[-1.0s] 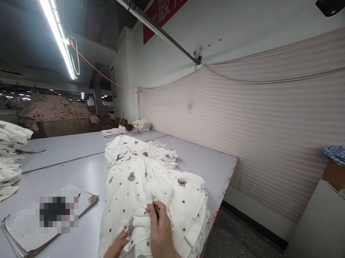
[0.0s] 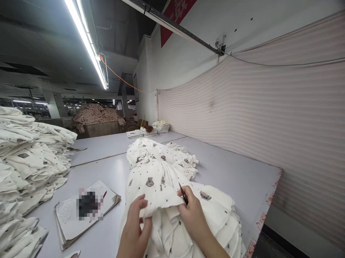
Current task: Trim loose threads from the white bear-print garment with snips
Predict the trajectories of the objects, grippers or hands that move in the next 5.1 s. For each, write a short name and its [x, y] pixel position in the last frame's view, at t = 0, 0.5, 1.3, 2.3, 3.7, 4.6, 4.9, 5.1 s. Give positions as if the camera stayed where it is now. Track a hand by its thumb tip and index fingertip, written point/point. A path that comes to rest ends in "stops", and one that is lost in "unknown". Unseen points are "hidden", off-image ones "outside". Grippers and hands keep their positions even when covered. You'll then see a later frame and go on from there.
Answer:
black thread snips: [184, 196] [193, 217] [176, 222] [183, 222] [190, 215] [183, 235] [187, 239] [182, 235]
left hand: [150, 212]/[150, 202] [148, 222]/[151, 226] [167, 222]/[168, 213] [171, 215]/[171, 217] [159, 191]/[160, 189] [158, 221]/[160, 224] [156, 232]/[158, 238] [159, 230]/[160, 237]
right hand: [182, 205]/[179, 199] [188, 211]/[183, 209] [170, 218]/[165, 217] [175, 219]/[174, 224] [182, 211]/[182, 223] [181, 229]/[179, 232] [178, 241]/[177, 235] [179, 234]/[174, 224]

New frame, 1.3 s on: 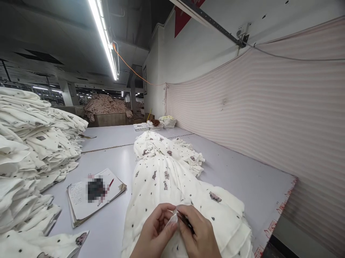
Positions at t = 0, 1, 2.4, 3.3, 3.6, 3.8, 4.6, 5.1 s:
black thread snips: [185, 221] [191, 221] [199, 215] [191, 235] [197, 240] [191, 235] [191, 221] [188, 220]
white bear-print garment: [172, 201] [174, 199] [179, 200] [175, 197] [177, 199] [177, 199] [178, 196] [178, 195]
left hand: [176, 220]/[176, 210] [180, 213]/[179, 215] [167, 187]/[167, 184] [165, 217]/[168, 220] [163, 227]/[166, 234] [166, 226]/[168, 234] [180, 215]/[181, 213] [178, 210]/[176, 216]
right hand: [180, 216]/[174, 214] [184, 217]/[181, 222] [191, 210]/[190, 222] [189, 228]/[187, 230] [187, 240]/[185, 234] [187, 233]/[182, 222] [182, 215]/[180, 219] [184, 221]/[182, 212]

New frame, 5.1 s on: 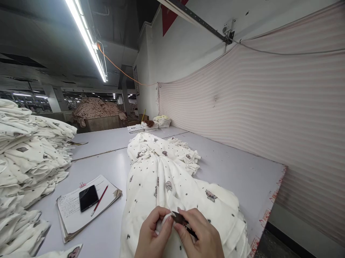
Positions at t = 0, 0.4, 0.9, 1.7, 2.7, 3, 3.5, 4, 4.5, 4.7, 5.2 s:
black thread snips: [183, 222] [187, 223] [187, 222] [229, 213] [226, 221] [221, 231] [208, 234] [211, 231] [211, 223] [211, 220] [202, 219]
white bear-print garment: [172, 197] [173, 198] [174, 198] [177, 191] [184, 192] [182, 193] [180, 194] stops
left hand: [172, 214]/[171, 219] [174, 215]/[175, 220] [171, 212]/[174, 213] [204, 207]/[201, 200] [204, 245]/[192, 213] [187, 221]/[191, 221] [174, 224]/[179, 233] [175, 226]/[176, 234] [177, 226]/[176, 230] [188, 217]/[188, 215] [191, 215]/[191, 215]
right hand: [179, 224]/[177, 215] [178, 219]/[176, 225] [181, 222]/[178, 214] [221, 206]/[223, 212] [219, 218]/[214, 218] [211, 224]/[205, 221] [204, 237]/[195, 228] [199, 238]/[197, 217] unknown

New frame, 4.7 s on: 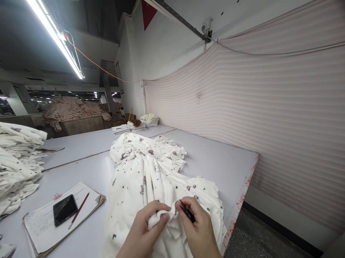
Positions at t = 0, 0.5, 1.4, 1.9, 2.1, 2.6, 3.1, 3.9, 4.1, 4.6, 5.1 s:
black thread snips: [187, 211] [180, 211] [187, 206] [201, 203] [203, 203] [193, 213] [216, 234] [215, 242] [214, 243] [199, 244] [195, 240]
white bear-print garment: [160, 193] [159, 194] [163, 191] [163, 187] [163, 187] [161, 190] [154, 204] [162, 195] [160, 195] stops
left hand: [166, 212]/[167, 211] [169, 210]/[170, 210] [171, 201]/[171, 203] [180, 200]/[177, 199] [181, 200]/[184, 204] [164, 189]/[163, 197] unknown
right hand: [179, 209]/[178, 213] [173, 207]/[171, 209] [182, 204]/[180, 215] [195, 199]/[194, 206] [197, 199]/[193, 205] [184, 217]/[185, 215] [205, 223]/[200, 217] [207, 238]/[205, 222] [209, 240]/[203, 236] [194, 245]/[186, 234] [192, 241]/[184, 234]

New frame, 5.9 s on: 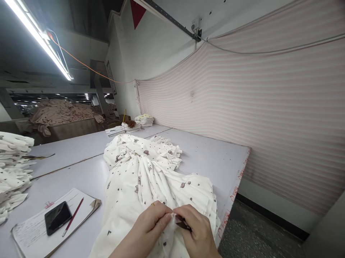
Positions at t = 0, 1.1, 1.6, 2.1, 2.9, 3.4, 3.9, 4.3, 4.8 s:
black thread snips: [183, 223] [202, 206] [206, 209] [186, 208] [213, 227] [213, 223] [201, 224] [196, 217] [198, 209]
white bear-print garment: [154, 193] [158, 205] [165, 214] [156, 212] [159, 197] [165, 193] [163, 193] [163, 192] [163, 190]
left hand: [171, 213]/[172, 222] [149, 228]/[146, 190] [150, 233]/[142, 200] [114, 195]/[113, 202] [131, 204]/[133, 189] [181, 210]/[188, 207] [169, 219]/[173, 220] [174, 202]/[174, 207] [184, 204]/[180, 213]
right hand: [182, 222]/[173, 215] [191, 200]/[189, 199] [196, 209]/[190, 198] [174, 207]/[170, 204] [195, 216]/[192, 207] [206, 214]/[200, 213] [193, 217]/[190, 219] [185, 212]/[183, 211] [189, 208]/[188, 209]

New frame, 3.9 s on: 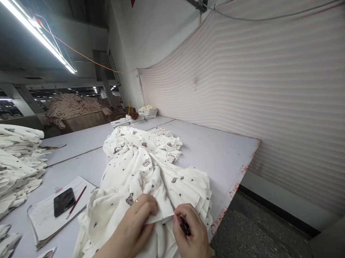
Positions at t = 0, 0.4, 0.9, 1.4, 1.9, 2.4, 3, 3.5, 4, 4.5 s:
black thread snips: [184, 226] [179, 217] [183, 209] [179, 217] [202, 214] [187, 215] [190, 214] [183, 216] [177, 216] [182, 211]
left hand: [149, 218]/[152, 219] [155, 201]/[157, 205] [166, 204]/[163, 212] [167, 206]/[166, 212] [146, 186]/[148, 187] [128, 174]/[126, 175] [164, 214]/[165, 210] [161, 202]/[163, 206] [162, 204]/[163, 200] [165, 206]/[167, 209]
right hand: [176, 217]/[173, 219] [168, 211]/[166, 210] [172, 207]/[173, 207] [169, 212]/[166, 211] [190, 207]/[190, 214] [189, 216]/[182, 208] [179, 208]/[178, 209] [174, 209]/[169, 203] [169, 210]/[168, 205] [173, 206]/[173, 209]

